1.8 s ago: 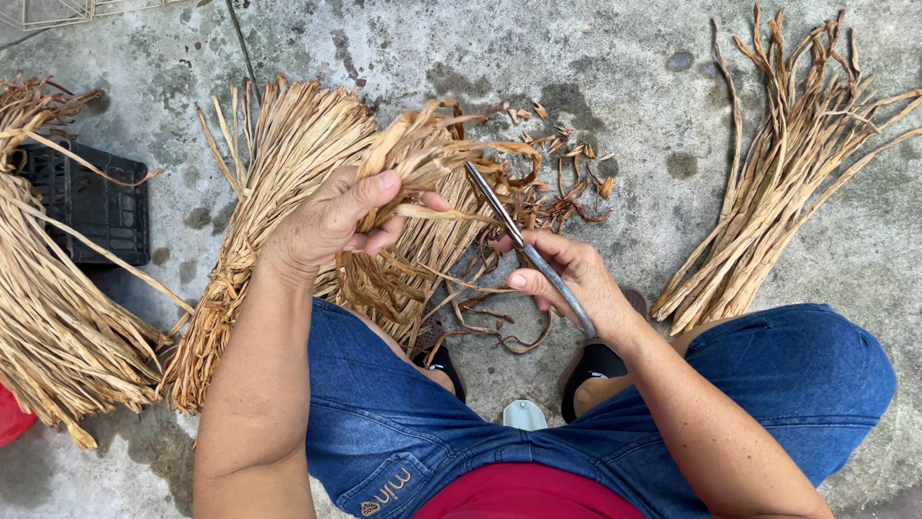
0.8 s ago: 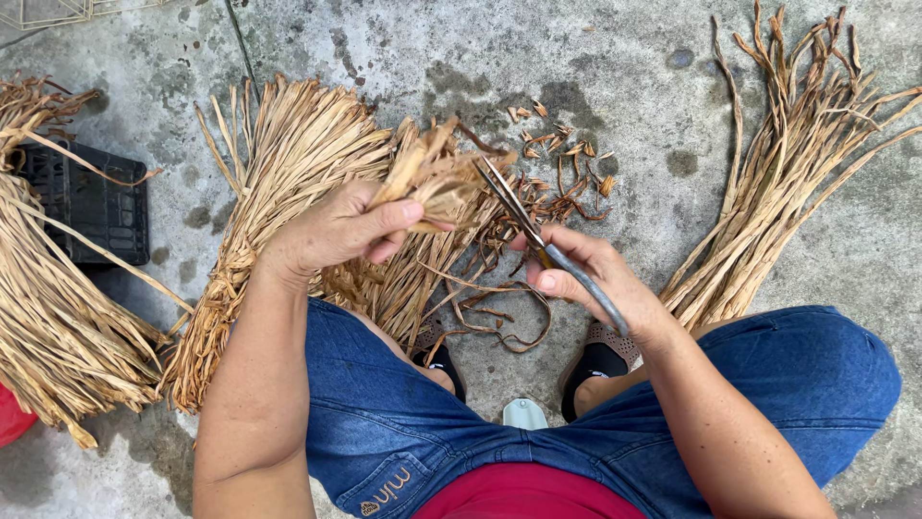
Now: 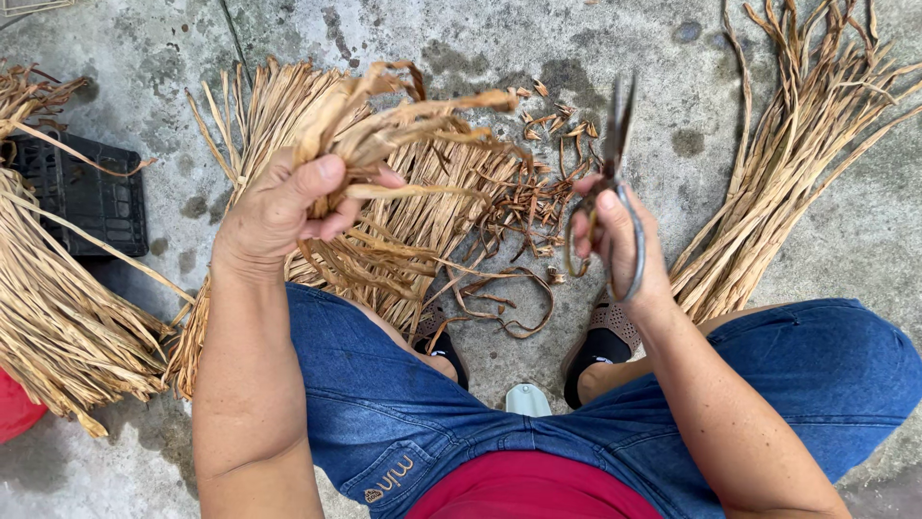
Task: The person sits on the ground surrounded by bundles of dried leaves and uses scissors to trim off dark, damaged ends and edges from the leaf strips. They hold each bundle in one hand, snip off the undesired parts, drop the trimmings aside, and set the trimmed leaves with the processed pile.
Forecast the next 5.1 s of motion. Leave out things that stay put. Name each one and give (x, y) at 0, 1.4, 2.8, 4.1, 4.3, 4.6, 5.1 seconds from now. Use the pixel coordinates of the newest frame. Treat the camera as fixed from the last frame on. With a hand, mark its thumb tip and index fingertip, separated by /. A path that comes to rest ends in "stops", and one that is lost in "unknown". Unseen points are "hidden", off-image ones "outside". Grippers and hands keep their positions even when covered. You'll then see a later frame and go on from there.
large metal scissors: (609, 180) (529, 212) (512, 237) (534, 205) (549, 206) (549, 269) (499, 212)
thick bundle of dried leaf strips: (346, 156) (313, 163) (327, 168) (340, 174) (334, 167) (320, 151) (373, 157)
left hand: (332, 164)/(373, 112) (285, 175)/(332, 108) (301, 184)/(346, 118) (322, 188)/(367, 133) (316, 177)/(361, 127) (305, 147)/(361, 151) (364, 152)/(411, 122)
right hand: (604, 194)/(577, 191) (552, 210)/(506, 228) (534, 234)/(485, 255) (508, 233)/(549, 201) (523, 226)/(554, 217) (519, 285)/(555, 262) (476, 252)/(512, 205)

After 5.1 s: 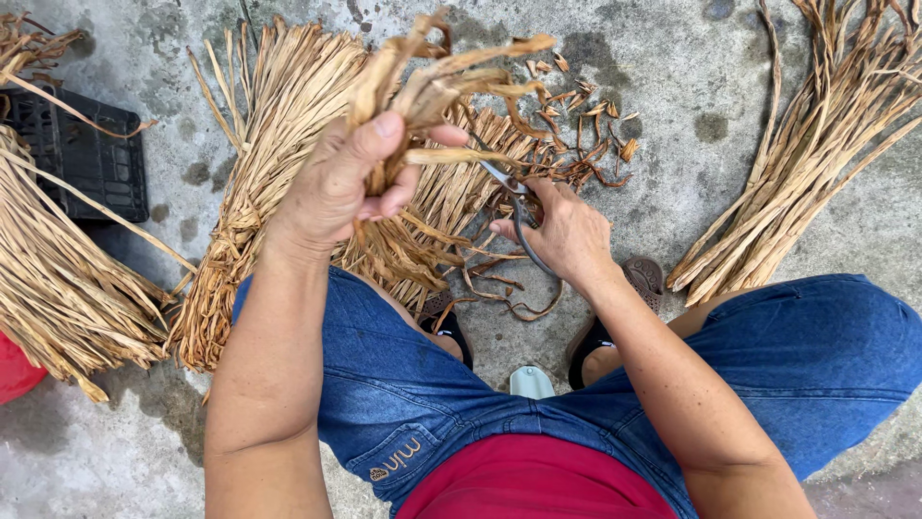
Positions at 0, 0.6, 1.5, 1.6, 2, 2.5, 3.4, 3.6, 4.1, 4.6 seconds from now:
large metal scissors: (516, 190) (514, 211) (539, 205) (539, 205) (524, 227) (519, 179) (508, 239) (464, 225) (463, 217) (503, 183)
thick bundle of dried leaf strips: (396, 123) (407, 133) (379, 121) (381, 120) (380, 124) (405, 148) (418, 138) (393, 135) (401, 111) (434, 140)
left hand: (389, 116)/(437, 86) (409, 123)/(473, 140) (370, 102)/(441, 119) (374, 103)/(441, 121) (373, 110)/(441, 124) (396, 131)/(457, 135) (353, 45)/(410, 69) (329, 43)/(396, 45) (344, 43)/(409, 28) outside/(379, 31)
right hand: (491, 231)/(529, 184) (496, 249)/(533, 207) (518, 246)/(560, 197) (522, 243)/(559, 207) (514, 263)/(550, 222) (498, 211)/(541, 176) (469, 282)/(503, 191) (418, 256)/(464, 197) (418, 248)/(473, 157) (475, 254)/(490, 176)

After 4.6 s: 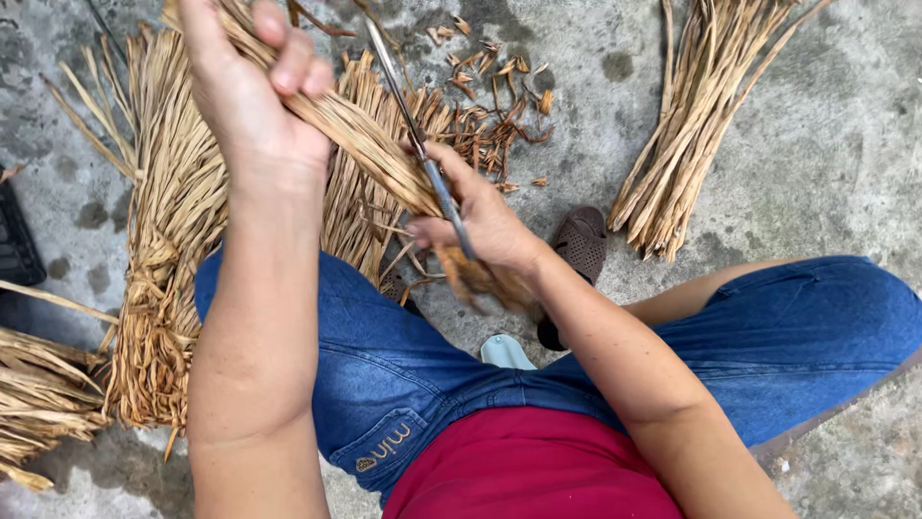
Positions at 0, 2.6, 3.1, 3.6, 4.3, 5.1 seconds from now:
large metal scissors: (424, 156) (520, 218) (520, 218) (520, 218) (513, 215) (521, 192)
thick bundle of dried leaf strips: (339, 123) (781, 50) (734, 99) (707, 128) (703, 104) hidden
left hand: outside/(245, 11) (292, 2)/(312, 9) (253, 48)/(273, 29) (251, 78)/(257, 54) (284, 156)/(273, 136) (400, 192)/(394, 168)
right hand: (411, 234)/(409, 151) (689, 40)/(701, 21) unknown

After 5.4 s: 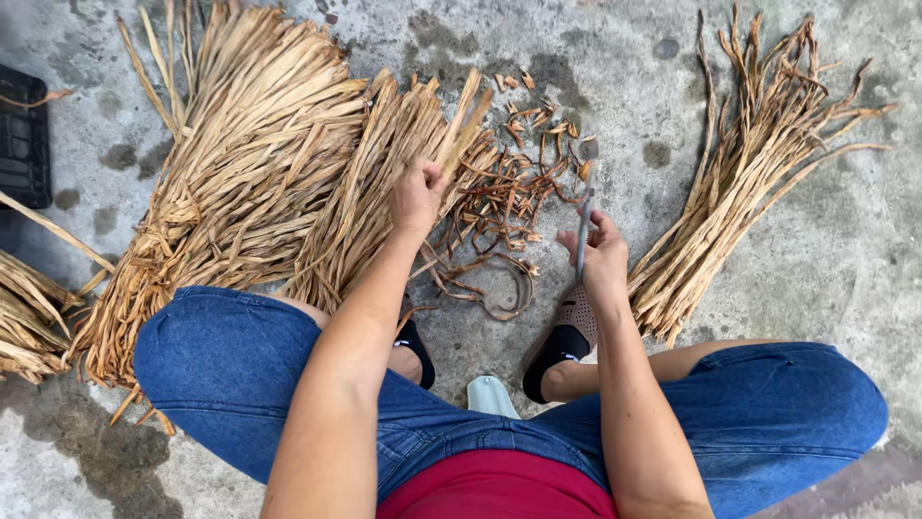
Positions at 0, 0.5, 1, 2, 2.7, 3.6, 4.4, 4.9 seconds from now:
large metal scissors: (585, 216) (695, 228) (719, 257) (560, 275) (680, 231) (757, 225) (600, 255) (701, 258)
small bunch of dried leaf strips: (444, 159) (504, 213) (543, 277) (506, 257) (451, 239) (501, 247) (527, 238) (522, 278)
left hand: (450, 171)/(438, 161) (487, 243)/(495, 242) (530, 267)/(544, 256) (511, 227)/(510, 224) (488, 210)/(486, 219) (519, 245)/(527, 248) (546, 235)/(527, 215) (547, 254)/(545, 231)
right hand: (556, 229)/(576, 207) (593, 223)/(627, 190) (583, 254)/(615, 208) (495, 293)/(532, 227) (633, 221)/(624, 206) (642, 210)/(676, 195) (524, 269)/(547, 235) (577, 251)/(608, 216)

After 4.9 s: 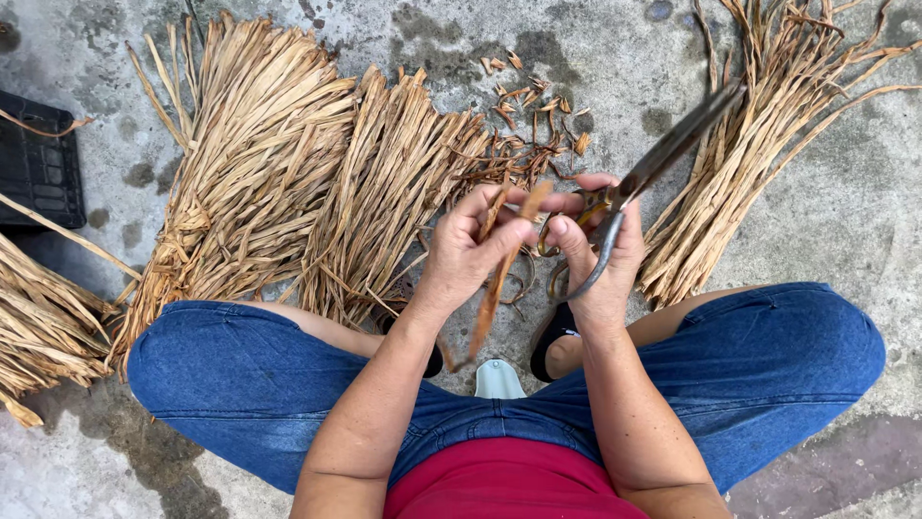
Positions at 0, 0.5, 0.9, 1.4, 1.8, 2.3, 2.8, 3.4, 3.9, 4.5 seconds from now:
large metal scissors: (619, 196) (511, 219) (507, 223) (556, 201) (563, 190) (560, 195) (596, 173) (560, 193) (519, 210) (519, 223)
small bunch of dried leaf strips: (501, 252) (474, 223) (472, 227) (444, 202) (378, 194) (408, 233) (467, 193) (495, 213) (453, 205) (460, 204)
left hand: (523, 226)/(522, 204) (474, 188)/(472, 178) (475, 188)/(470, 185) (439, 164)/(447, 166) (398, 159)/(401, 173) (427, 212)/(413, 202) (494, 205)/(494, 200) (510, 208)/(508, 181) (478, 188)/(477, 175) (490, 191)/(486, 186)
right hand: (550, 219)/(581, 181) (477, 264)/(516, 196) (478, 266)/(508, 206) (521, 227)/(531, 206) (536, 207)/(539, 194) (533, 208)/(536, 196) (554, 186)/(575, 165) (514, 224)/(542, 186) (484, 256)/(520, 190) (490, 249)/(511, 208)

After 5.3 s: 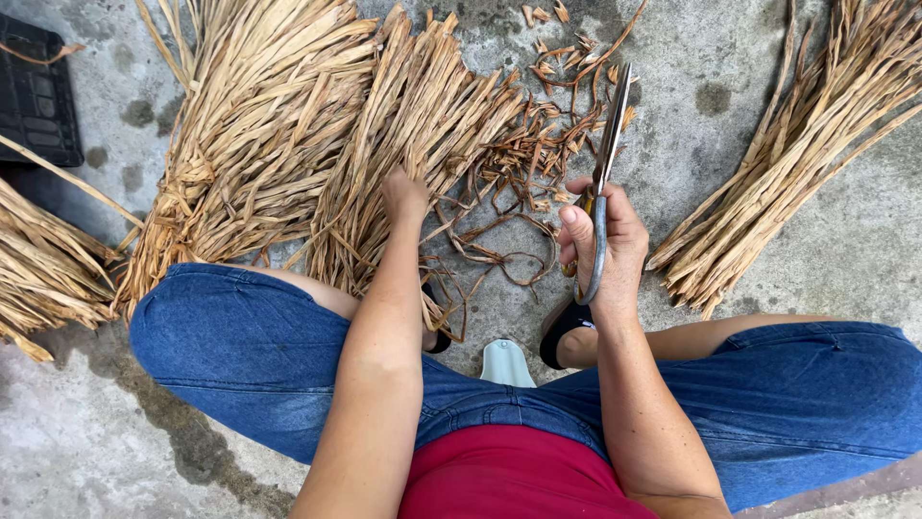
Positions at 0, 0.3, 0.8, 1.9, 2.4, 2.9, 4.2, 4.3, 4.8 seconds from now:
large metal scissors: (598, 190) (591, 185) (567, 187) (580, 182) (583, 181) (691, 163) (546, 202) (545, 201) (575, 196)
small bunch of dried leaf strips: (406, 187) (411, 198) (452, 158) (427, 139) (430, 179) (487, 178) (486, 188) (487, 188) (494, 189)
left hand: (426, 165)/(416, 170) (434, 181)/(420, 178) (492, 141)/(490, 127) (456, 121)/(446, 122) (453, 177)/(436, 162) (517, 190)/(518, 181) (514, 157)/(516, 153) (518, 160)/(518, 156) (512, 155)/(515, 147)
right hand: (564, 204)/(571, 188) (558, 200)/(564, 186) (533, 217)/(559, 178) (550, 202)/(560, 186) (556, 196)/(563, 182) (629, 172)/(665, 145) (503, 243)/(554, 175) (504, 243)/(553, 179) (538, 217)/(557, 190)

